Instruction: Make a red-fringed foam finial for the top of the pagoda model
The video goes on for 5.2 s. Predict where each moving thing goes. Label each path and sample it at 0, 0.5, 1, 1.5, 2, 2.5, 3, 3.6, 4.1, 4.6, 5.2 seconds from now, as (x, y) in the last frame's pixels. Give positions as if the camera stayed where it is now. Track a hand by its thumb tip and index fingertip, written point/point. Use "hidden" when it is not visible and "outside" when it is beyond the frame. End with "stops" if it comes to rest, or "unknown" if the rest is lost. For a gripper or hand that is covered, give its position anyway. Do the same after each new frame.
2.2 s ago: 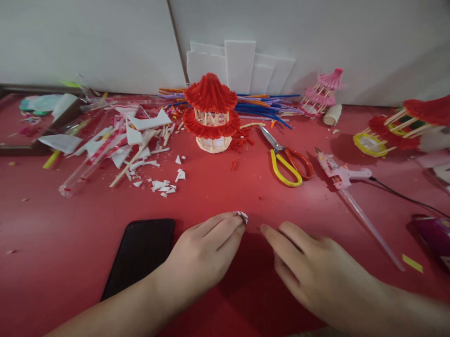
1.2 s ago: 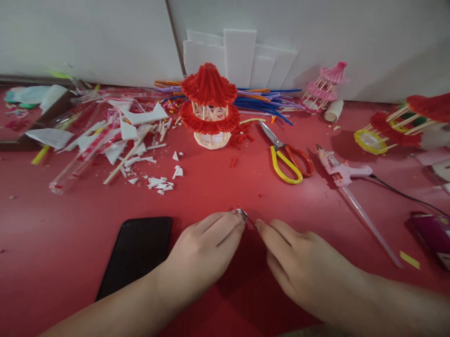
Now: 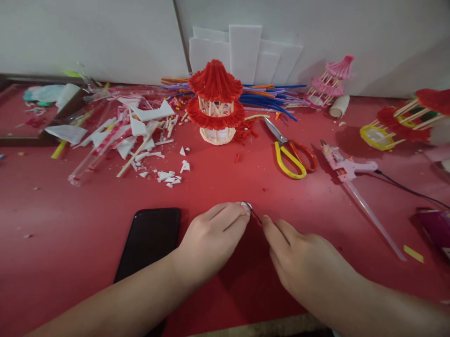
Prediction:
green and black utility knife: (259, 221) (292, 256) (277, 235) (273, 239) (271, 237) (265, 231) (252, 213) (270, 238) (273, 241) (265, 236) (262, 231)
left hand: (244, 219)/(251, 217) (241, 222)/(251, 221) (245, 213)/(246, 213) (242, 218)/(246, 218) (240, 217)/(243, 218) (245, 215)/(246, 222) (244, 214)/(247, 217) (241, 215)/(247, 220) (235, 213)/(245, 205) (240, 214)/(244, 218) (239, 216)/(241, 217)
right hand: (288, 248)/(264, 229) (298, 254)/(280, 241) (280, 235)/(267, 221) (278, 240)/(265, 229) (277, 239)/(266, 233) (282, 243)/(269, 245) (274, 237)/(260, 229) (299, 258)/(283, 260) (282, 243)/(267, 237) (281, 243)/(268, 241) (286, 248)/(264, 236)

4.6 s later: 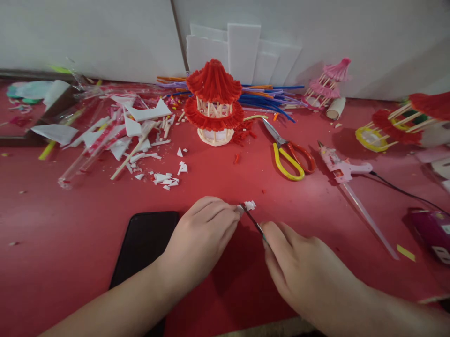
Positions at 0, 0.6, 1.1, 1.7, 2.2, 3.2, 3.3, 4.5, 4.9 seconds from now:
green and black utility knife: (265, 239) (261, 234) (261, 232) (259, 232) (255, 227) (254, 224) (251, 221) (283, 249) (261, 237)
left hand: (240, 217)/(243, 221) (239, 219)/(240, 219) (239, 219)/(242, 224) (240, 219)/(242, 222) (240, 219)/(242, 225) (241, 217)/(243, 225) (240, 217)/(243, 225) (230, 219)/(240, 211) (235, 219)/(236, 220)
right hand: (281, 246)/(267, 244) (285, 251)/(264, 239) (281, 247)/(266, 242) (281, 248)/(263, 237) (279, 249)/(261, 234) (277, 245)/(260, 235) (275, 244)/(260, 235) (287, 246)/(271, 227) (271, 247)/(257, 225)

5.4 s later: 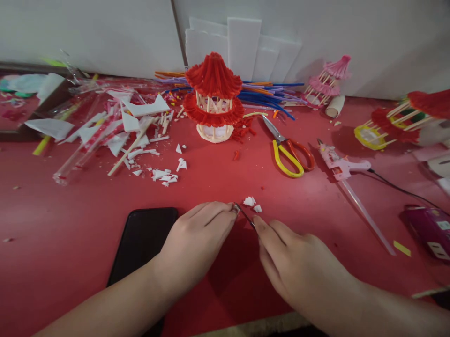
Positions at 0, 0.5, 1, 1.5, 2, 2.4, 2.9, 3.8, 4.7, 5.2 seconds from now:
small white foam piece: (236, 208) (236, 208) (235, 208) (235, 208) (236, 207) (236, 208) (237, 214) (235, 215) (233, 216) (190, 72)
green and black utility knife: (253, 226) (250, 224) (251, 223) (251, 222) (243, 210) (243, 211) (297, 250) (287, 265) (339, 223) (325, 223)
left hand: (234, 223)/(235, 222) (235, 221)/(234, 220) (234, 221)/(234, 222) (235, 219)/(235, 223) (237, 220)/(235, 222) (237, 221)/(236, 223) (232, 216)/(238, 200) (253, 225)/(244, 212) (235, 226)/(240, 212) (188, 73)/(188, 68)
right hand: (269, 245)/(254, 220) (275, 252)/(251, 228) (282, 251)/(261, 239) (283, 251)/(252, 230) (271, 238)/(248, 215) (278, 246)/(250, 225) (281, 226)/(266, 213) (266, 251)/(256, 233) (326, 186)/(306, 190) (309, 189)/(290, 194)

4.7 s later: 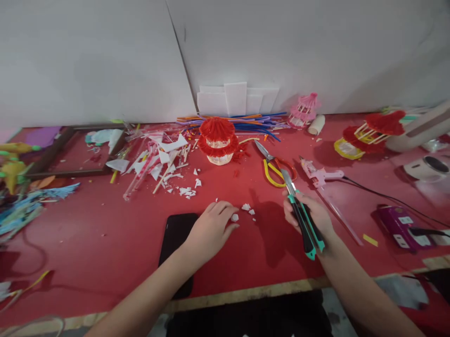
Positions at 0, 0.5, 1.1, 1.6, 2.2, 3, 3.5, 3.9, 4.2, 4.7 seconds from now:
small white foam piece: (235, 217) (204, 136) (214, 117) (214, 117) (220, 169) (246, 130) (258, 113) (247, 113) (215, 121) (191, 161)
green and black utility knife: (302, 218) (295, 219) (294, 218) (294, 218) (274, 214) (276, 214) (277, 213) (277, 213) (277, 213) (281, 208)
red-roofed pagoda model with cream base: (218, 141) (218, 141) (218, 141) (218, 141) (244, 148) (277, 124) (281, 125) (264, 102) (230, 103) (205, 145)
left hand: (237, 224)/(240, 214) (203, 139)/(202, 134) (212, 117)/(216, 111) (215, 119)/(219, 114) (220, 169)/(218, 167) (280, 134)/(278, 132) (276, 121)/(275, 122) (246, 108)/(250, 111) (211, 119)/(216, 123) (189, 157)/(195, 154)
right hand: (294, 194)/(283, 197) (284, 196)/(274, 200) (283, 195)/(273, 201) (281, 196)/(272, 201) (264, 209)/(257, 200) (268, 201)/(260, 196) (274, 162)/(274, 160) (255, 120)/(261, 108) (237, 123)/(231, 120) (241, 199)/(238, 197)

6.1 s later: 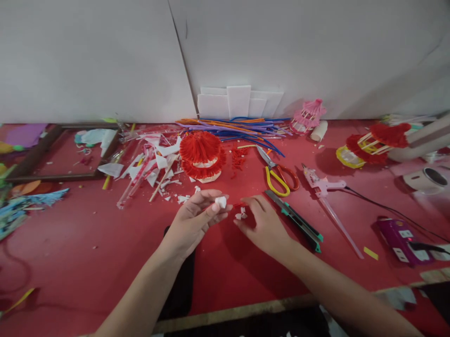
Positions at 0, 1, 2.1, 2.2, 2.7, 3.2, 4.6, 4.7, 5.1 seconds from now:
small white foam piece: (221, 202) (242, 223) (240, 226) (240, 225) (241, 225) (242, 225) (232, 213) (234, 214) (223, 200)
green and black utility knife: (297, 221) (301, 219) (268, 235) (267, 234) (269, 235) (266, 238) (288, 223) (280, 220) (249, 241)
white foam offcuts: (241, 214) (231, 197) stops
left hand: (221, 205)/(218, 197) (245, 232)/(245, 222) (238, 232)/(243, 232) (238, 232)/(243, 232) (239, 231)/(243, 233) (241, 230)/(244, 232) (233, 219)/(233, 210) (237, 220)/(233, 211) (224, 201)/(220, 194)
right hand: (240, 216)/(241, 202) (298, 219)/(297, 206) (271, 247)/(253, 233) (271, 247)/(252, 233) (269, 242)/(251, 231) (271, 249)/(256, 233) (292, 222)/(280, 210) (283, 218)/(271, 207) (248, 228)/(240, 218)

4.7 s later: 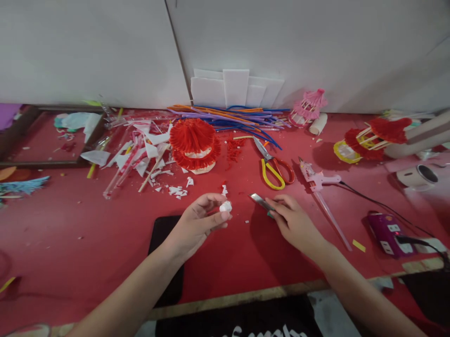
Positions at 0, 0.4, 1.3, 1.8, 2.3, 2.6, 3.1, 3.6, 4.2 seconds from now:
small white foam piece: (226, 207) (215, 193) (216, 205) (188, 177) (178, 173) (178, 177) (208, 205) (176, 175) (186, 163)
green and black utility knife: (273, 213) (241, 234) (262, 193) (269, 198) stops
left hand: (228, 214)/(225, 204) (215, 194)/(212, 186) (219, 203)/(219, 204) (190, 176)/(185, 177) (178, 175)/(174, 168) (174, 178)/(174, 168) (209, 202)/(212, 204) (175, 177)/(175, 171) (187, 158)/(186, 161)
right hand: (276, 212)/(265, 201) (240, 221)/(232, 211) (263, 188)/(253, 181) (229, 206)/(220, 190) (195, 232)/(198, 200) (213, 193)/(208, 182) (230, 221)/(225, 198) (189, 211)/(183, 188) (224, 189)/(219, 192)

